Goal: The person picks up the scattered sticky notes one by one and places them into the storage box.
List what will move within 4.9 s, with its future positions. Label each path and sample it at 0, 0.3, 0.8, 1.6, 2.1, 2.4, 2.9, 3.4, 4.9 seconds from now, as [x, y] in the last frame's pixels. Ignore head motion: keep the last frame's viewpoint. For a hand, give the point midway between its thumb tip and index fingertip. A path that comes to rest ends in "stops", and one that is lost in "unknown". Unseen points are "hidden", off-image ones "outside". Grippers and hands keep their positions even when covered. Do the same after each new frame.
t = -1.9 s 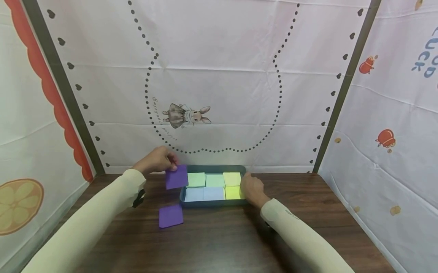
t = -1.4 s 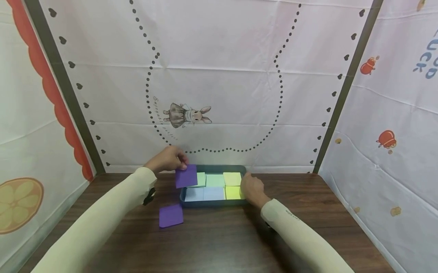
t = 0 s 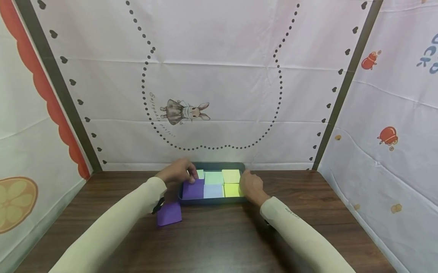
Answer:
left hand: [187, 180] [186, 182] [188, 184] [189, 186] [188, 187] [187, 186] [186, 182] [185, 186] [165, 200]

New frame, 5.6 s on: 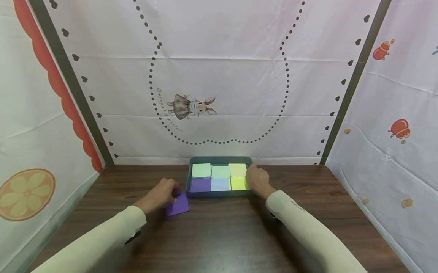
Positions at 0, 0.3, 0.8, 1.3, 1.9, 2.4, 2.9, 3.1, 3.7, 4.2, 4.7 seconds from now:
purple sticky note pad: [178, 205] [178, 205] [177, 204] [176, 205] [176, 202] [174, 198] [185, 190] [189, 188] [201, 180] [205, 174] [211, 177]
left hand: [171, 196] [170, 196] [169, 197] [167, 194] [169, 190] [169, 186] [180, 178] [184, 176] [194, 170] [198, 164] [205, 168]

